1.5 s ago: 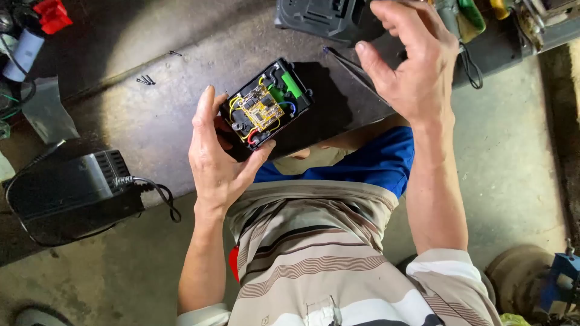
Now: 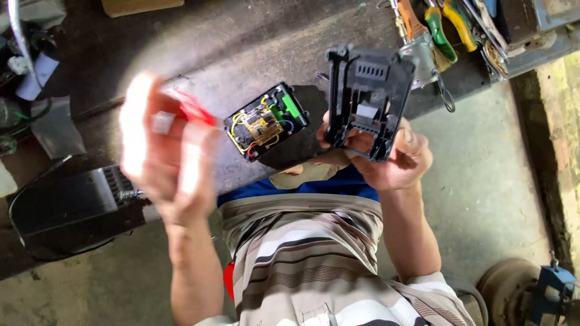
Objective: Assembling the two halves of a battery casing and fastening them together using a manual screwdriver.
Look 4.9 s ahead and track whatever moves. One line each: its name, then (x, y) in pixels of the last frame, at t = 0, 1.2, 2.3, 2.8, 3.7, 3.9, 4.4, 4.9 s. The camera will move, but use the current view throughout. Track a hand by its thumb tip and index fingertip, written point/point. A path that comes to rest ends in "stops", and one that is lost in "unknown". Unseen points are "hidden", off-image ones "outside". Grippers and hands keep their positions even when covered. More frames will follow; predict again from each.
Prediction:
black battery top cover: (369, 101) outside (199, 0) outside outside outside (180, 32) (188, 18)
red plastic latch button: (195, 110) (168, 26) (205, 40) (202, 33) (191, 36) (213, 35) (196, 48) (206, 43)
left hand: (206, 117)/(155, 81) (180, 48)/(166, 19) (224, 56)/(213, 40) (217, 60)/(214, 48) (199, 53)/(204, 52) (209, 56)/(207, 47) (186, 44)/(176, 18) (212, 53)/(199, 31)
right hand: (398, 140)/(341, 104) (243, 0)/outside (250, 14)/(218, 3) (257, 11)/outside (258, 14)/outside (257, 13)/outside (225, 31)/(208, 20) (222, 41)/(228, 30)

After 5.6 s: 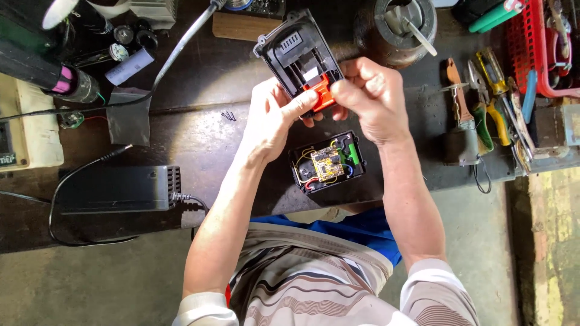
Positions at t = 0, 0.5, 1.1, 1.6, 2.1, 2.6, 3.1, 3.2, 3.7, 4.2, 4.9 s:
black battery top cover: (299, 60) (303, 62) (289, 77) (295, 88) (283, 67) (257, 59) (284, 217) (310, 239) (387, 250) (411, 227) (478, 263)
red plastic latch button: (320, 94) (324, 95) (322, 87) (320, 84) (316, 78) (290, 95) (313, 243) (333, 265) (394, 275) (415, 252) (468, 289)
paintbrush with orange handle: (460, 102) (460, 102) (460, 102) (460, 102) (460, 102) (460, 102) (460, 102) (460, 102) (505, 145) (572, 209) (542, 309)
left hand: (317, 92)/(316, 88) (318, 97)/(321, 90) (315, 92)/(312, 72) (315, 92)/(314, 77) (315, 81)/(305, 62) (284, 94)/(267, 82) (319, 237)/(324, 219) (334, 259)/(336, 224) (400, 275)/(409, 264) (410, 256)/(434, 242) (463, 289)/(482, 264)
right hand: (331, 86)/(333, 83) (351, 84)/(333, 77) (337, 97)/(329, 66) (323, 89)/(331, 72) (319, 84)/(326, 80) (459, 84)/(452, 100) (513, 107)/(507, 107) (488, 108)/(493, 124) unknown

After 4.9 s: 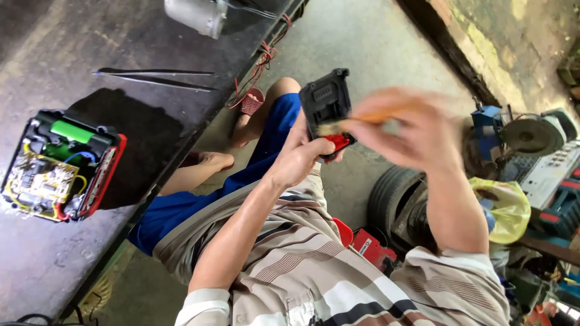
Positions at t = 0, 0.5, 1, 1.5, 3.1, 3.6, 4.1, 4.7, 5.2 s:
black battery top cover: (327, 110) (345, 117) (347, 121) (341, 129) (197, 217) (138, 279) outside outside outside
red plastic latch button: (336, 142) (340, 150) (333, 154) (327, 152) (205, 244) (154, 301) outside outside outside
paintbrush with orange handle: (376, 118) (377, 144) (363, 143) (433, 117) (205, 29) stops
left hand: (332, 147)/(333, 107) (318, 100)/(356, 114) (326, 106)/(355, 125) (325, 111)/(348, 134) (161, 222)/(218, 202) (103, 323)/(150, 243) outside/(18, 293) outside outside
right hand: (365, 117)/(370, 121) (356, 153)/(359, 144) (366, 135)/(362, 134) (412, 113)/(412, 114) unknown

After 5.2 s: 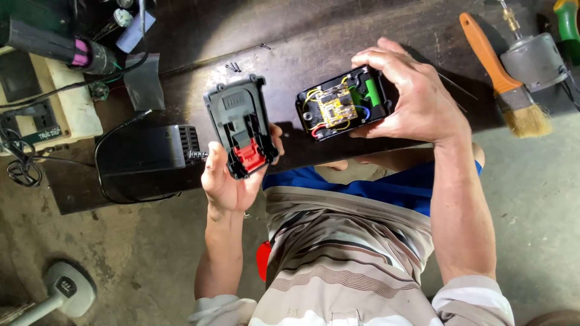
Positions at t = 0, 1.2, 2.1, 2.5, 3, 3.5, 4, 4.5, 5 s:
black battery top cover: (240, 127) (258, 77) (293, 80) (297, 82) (315, 89) (351, 115) (346, 123) (344, 124) (330, 123)
red plastic latch button: (249, 156) (265, 112) (291, 111) (290, 109) (289, 106) (313, 125) (310, 131) (307, 126) (303, 127)
red and black battery base with cells and circuit board: (344, 102) (344, 100) (334, 108) (336, 107) (344, 108) (361, 131) (349, 134) (345, 132) (328, 132)
left hand: (218, 148)/(256, 126) (242, 109)/(272, 77) (297, 121)/(282, 55) (300, 122)/(283, 60) (316, 127)/(299, 63) (347, 155)/(330, 84) (349, 152)/(342, 90) (345, 152)/(325, 81) (316, 159)/(300, 103)
right hand: (355, 134)/(359, 62) (356, 119)/(358, 45) (342, 128)/(348, 57) (347, 128)/(355, 55) (349, 129)/(358, 59) (357, 156)/(375, 74) (354, 151)/(375, 73) (353, 150)/(332, 92) (350, 146)/(318, 88)

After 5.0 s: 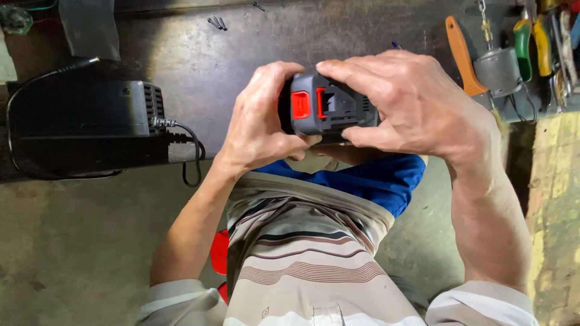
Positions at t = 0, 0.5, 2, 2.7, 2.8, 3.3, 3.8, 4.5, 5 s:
black battery top cover: (333, 103) (370, 83) (373, 99) (367, 102) (367, 103) (344, 83) (337, 74) (343, 83) (333, 81)
red plastic latch button: (303, 104) (369, 78) (375, 99) (367, 101) (368, 103) (341, 79) (334, 73) (346, 80) (333, 77)
red and black battery base with cells and circuit board: (326, 113) (334, 90) (343, 105) (337, 107) (338, 108) (314, 94) (316, 98) (333, 113) (330, 113)
left hand: (311, 140)/(303, 77) (362, 122)/(339, 46) (378, 137)/(355, 62) (377, 141)/(344, 56) (378, 142)/(344, 58) (362, 121)/(312, 41) (362, 98)/(292, 54) (265, 85)/(319, 59) (251, 100)/(306, 75)
right hand: (349, 130)/(326, 62) (379, 124)/(379, 47) (379, 143)/(374, 63) (362, 149)/(367, 67) (363, 150)/(366, 69) (346, 136)/(360, 47) (362, 94)/(376, 76) (318, 119)/(370, 68) (392, 141)/(351, 61)

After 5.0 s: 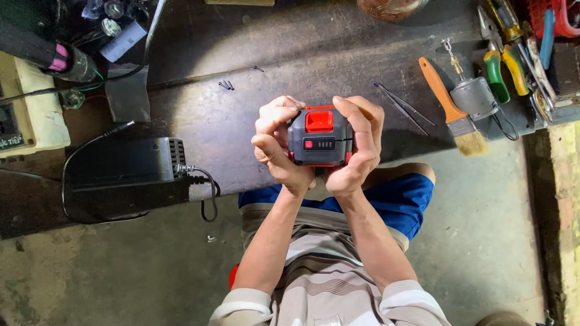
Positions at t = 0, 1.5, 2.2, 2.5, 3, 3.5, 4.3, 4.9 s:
black battery top cover: (320, 123) (320, 137) (322, 139) (302, 136) (245, 167) (250, 193) (266, 150) (266, 152)
red plastic latch button: (319, 120) (316, 132) hidden hidden hidden hidden hidden hidden
red and black battery base with cells and circuit board: (320, 149) (328, 157) (291, 141) (280, 143) (265, 200) (270, 221) (277, 182) (285, 181)
bunch of small black screws: (226, 85) (226, 85) (226, 85) (226, 85) (226, 85) (226, 85) (226, 85) (300, 119)
left hand: (255, 144)/(298, 120) (339, 170)/(315, 114) (273, 127)/(295, 120) (263, 137)/(278, 121) (254, 202)/(251, 171) (254, 222)/(255, 194) (269, 182)/(254, 152) (290, 179)/(264, 147)
right hand: (372, 168)/(334, 105) (409, 148)/(320, 118) (292, 175)/(343, 139) (287, 167)/(321, 150) (305, 201)/(298, 165) (230, 111)/(215, 92) (308, 127)/(297, 103) (305, 111)/(302, 109)

